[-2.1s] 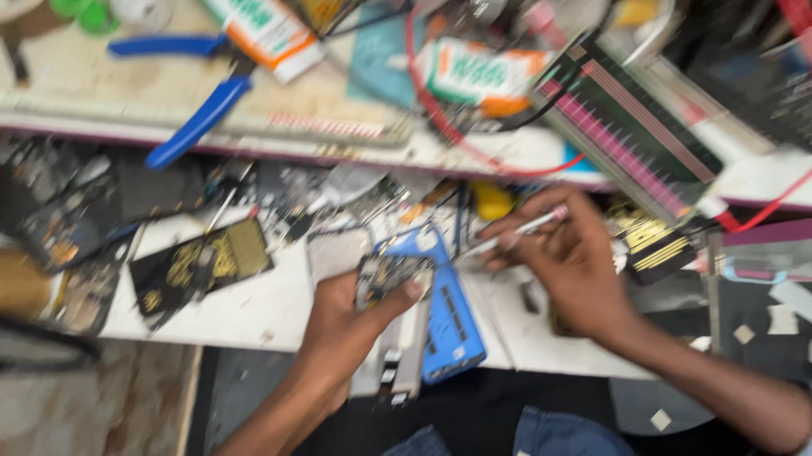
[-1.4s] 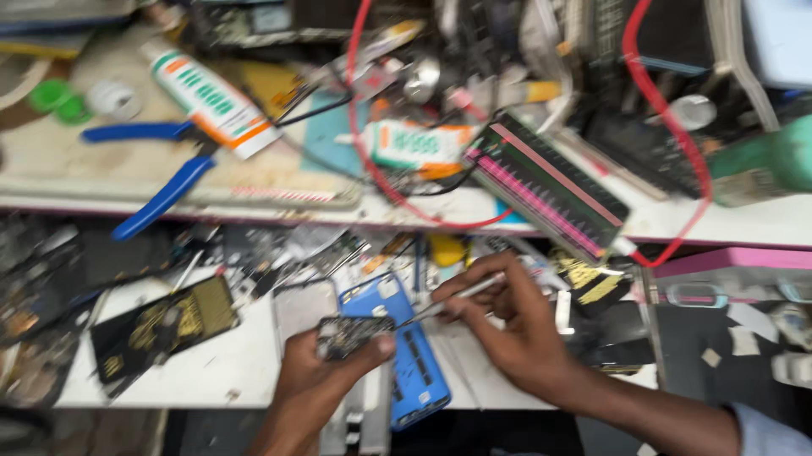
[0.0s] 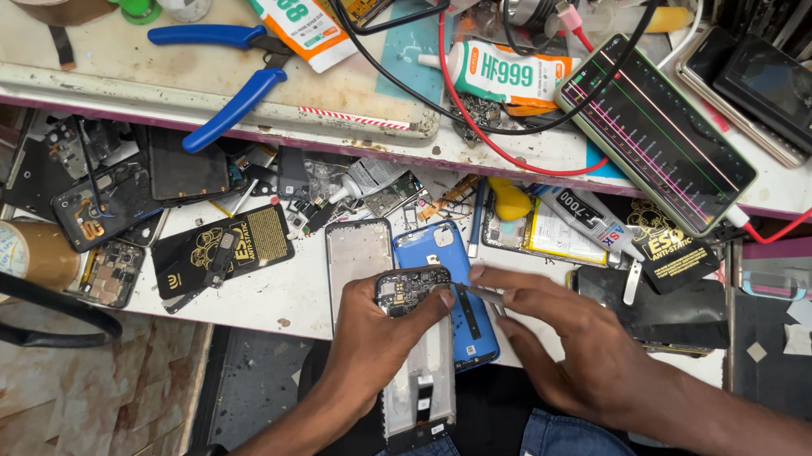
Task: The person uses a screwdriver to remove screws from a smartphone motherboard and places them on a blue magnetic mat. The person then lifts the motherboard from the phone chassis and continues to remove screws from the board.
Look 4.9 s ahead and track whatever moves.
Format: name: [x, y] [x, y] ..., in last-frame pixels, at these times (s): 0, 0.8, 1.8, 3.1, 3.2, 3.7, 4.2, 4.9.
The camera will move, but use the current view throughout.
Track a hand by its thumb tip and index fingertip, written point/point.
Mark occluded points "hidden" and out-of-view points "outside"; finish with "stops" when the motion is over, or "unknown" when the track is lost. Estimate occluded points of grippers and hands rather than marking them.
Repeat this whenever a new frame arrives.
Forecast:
opened smartphone chassis with motherboard: [416, 357] [417, 369] [389, 346] [403, 347] [403, 348] [406, 345] [409, 349] [410, 350]
silver precision screwdriver with red cap: [500, 299] [524, 291] [502, 273] [522, 250] [521, 251] [524, 253] [528, 260] [531, 262]
left hand: [450, 298]/[453, 300] [456, 309]/[457, 314] [424, 288]/[425, 275] [448, 307]/[449, 299] [448, 308]/[449, 300] [455, 302]/[450, 296] stops
right hand: [501, 330]/[520, 297] [489, 319]/[516, 271] [497, 277]/[507, 261] [532, 237]/[538, 221] [532, 238]/[537, 220] [528, 251]/[542, 228] [537, 255]/[555, 235] [539, 260]/[557, 239]

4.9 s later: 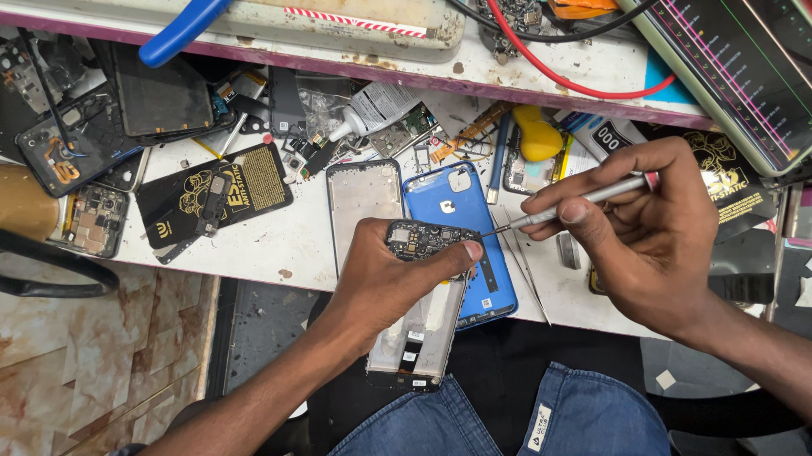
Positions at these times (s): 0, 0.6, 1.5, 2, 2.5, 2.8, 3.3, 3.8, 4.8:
opened smartphone chassis with motherboard: [419, 307] [418, 309] [424, 308] [423, 310] [424, 311] [424, 312] [426, 317] stops
silver precision screwdriver with red cap: [567, 206] [571, 215] [555, 199] [563, 200] [567, 202] [572, 200] [566, 225] [563, 227] [554, 245]
right hand: [577, 203]/[603, 177] [575, 214]/[607, 187] [567, 184]/[579, 166] [573, 187]/[593, 172] [579, 191]/[600, 170] [585, 188]/[609, 163] [564, 228]/[610, 198] [555, 235]/[601, 202] [532, 265]/[558, 226]

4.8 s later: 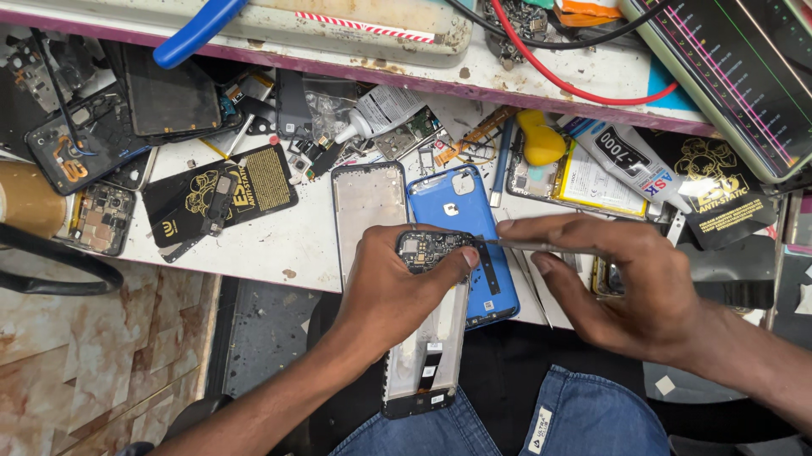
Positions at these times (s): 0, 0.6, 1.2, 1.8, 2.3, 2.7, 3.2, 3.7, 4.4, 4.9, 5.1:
opened smartphone chassis with motherboard: [428, 324] [431, 326] [428, 335] [420, 330] [399, 312] [398, 319] [416, 335] [419, 339] stops
silver precision screwdriver with red cap: [558, 248] [555, 238] [555, 234] [562, 248] [517, 224] [531, 218] [546, 206] [543, 212] stops
left hand: [472, 255]/[476, 255] [474, 255]/[477, 253] [478, 263]/[478, 258] [468, 261]/[471, 251] [444, 255]/[448, 246] [442, 264]/[444, 256] [473, 288]/[472, 275] [479, 291]/[478, 276] stops
right hand: [535, 268]/[562, 230] [534, 278]/[545, 235] [537, 277]/[554, 232] [513, 263]/[559, 240] [500, 245]/[512, 217] [518, 227]/[533, 196] [540, 207]/[564, 171] [537, 208]/[557, 177] stops

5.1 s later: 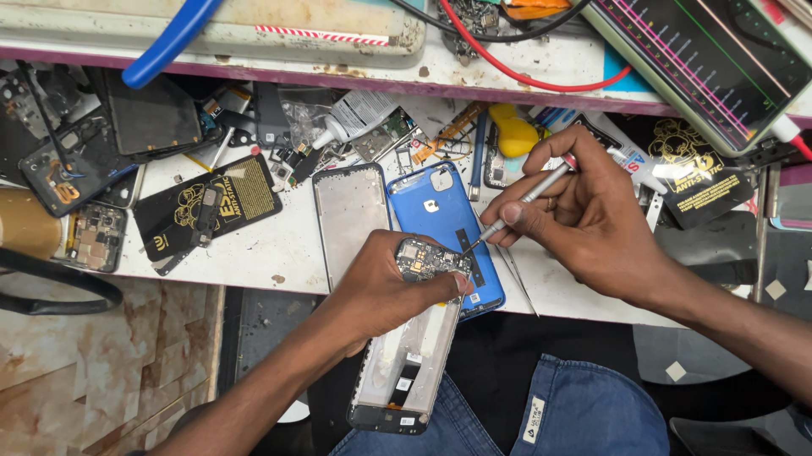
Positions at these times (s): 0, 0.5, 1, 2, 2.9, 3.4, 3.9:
opened smartphone chassis with motherboard: [411, 337] [410, 336] [407, 332] [436, 324] [417, 339] [413, 336] [419, 332]
silver precision screwdriver with red cap: [521, 205] [521, 207] [515, 246] [542, 262] [531, 256] [513, 266] [552, 256]
left hand: [467, 289]/[464, 277] [463, 287]/[462, 275] [454, 273]/[460, 265] [491, 281]/[491, 264] [469, 283]/[471, 270] [458, 285]/[455, 270] [474, 276]/[473, 265]
right hand: [514, 206]/[534, 173] [512, 214]/[532, 176] [496, 268]/[505, 230] [532, 285]/[537, 252] [493, 272]/[535, 239] [500, 283]/[514, 267] [532, 261]/[565, 246]

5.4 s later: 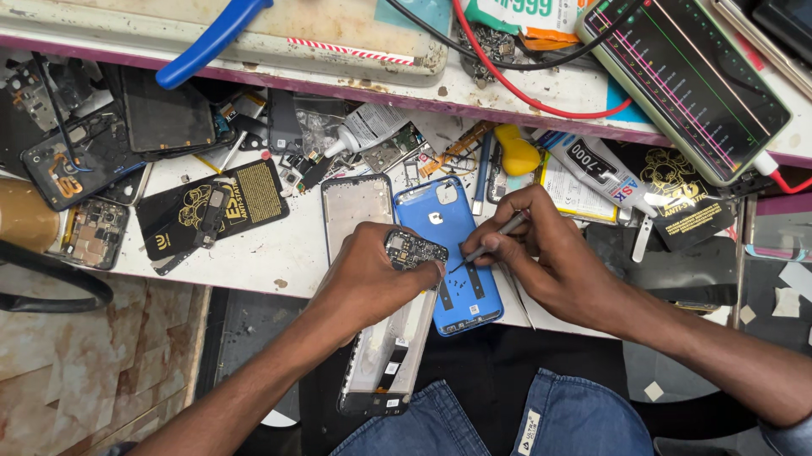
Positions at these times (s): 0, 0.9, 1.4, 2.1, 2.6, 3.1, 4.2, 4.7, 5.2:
opened smartphone chassis with motherboard: [393, 324] [396, 330] [412, 358] [414, 357] [414, 359] [415, 361] stops
silver precision screwdriver with red cap: [495, 237] [526, 211] [509, 226] [515, 224] [525, 237] [527, 245] [504, 282] [519, 270] [506, 290]
left hand: [434, 270]/[431, 264] [449, 283]/[442, 271] [477, 318]/[475, 299] [476, 315]/[475, 298] [475, 315]/[471, 293] [474, 314]/[470, 290] [471, 313]/[472, 290] [476, 322]/[478, 310] [478, 318]/[479, 304]
right hand: [493, 240]/[501, 226] [530, 201]/[535, 183] [524, 202]/[519, 189] [528, 206]/[526, 190] [531, 228]/[551, 206] [531, 243]/[552, 224] [503, 301]/[513, 268] [499, 300]/[520, 254] [505, 312]/[520, 292]

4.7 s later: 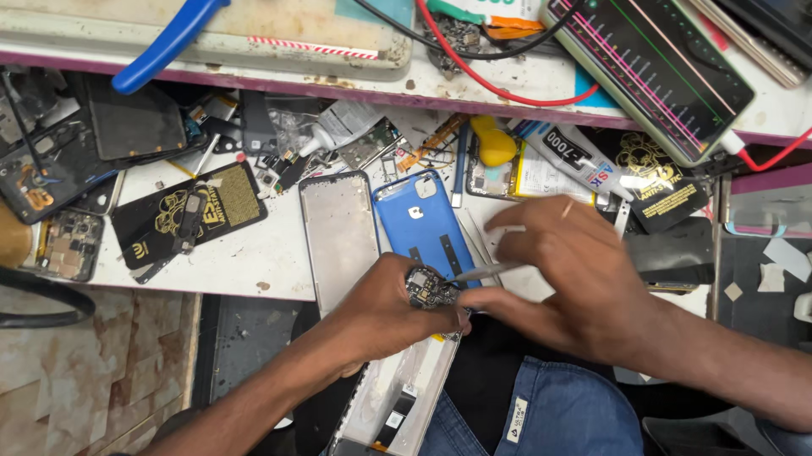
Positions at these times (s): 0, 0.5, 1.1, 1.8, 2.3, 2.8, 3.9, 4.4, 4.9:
opened smartphone chassis with motherboard: [401, 370] [403, 369] [390, 368] [367, 338] [370, 338] [372, 339] [390, 370] stops
silver precision screwdriver with red cap: [500, 269] [489, 289] [502, 277] [482, 242] [479, 247] [493, 234] [484, 228] stops
left hand: [462, 322]/[465, 309] [464, 318]/[466, 304] [456, 320]/[455, 300] [420, 285]/[415, 277] [421, 287]/[412, 287] [420, 290]/[412, 285] [456, 330]/[459, 325] stops
right hand: [482, 299]/[500, 253] [489, 311]/[501, 291] [481, 295]/[516, 275] [474, 246]/[485, 234] [472, 248]/[483, 237] [489, 230]/[499, 219] [498, 213]/[496, 201] stops

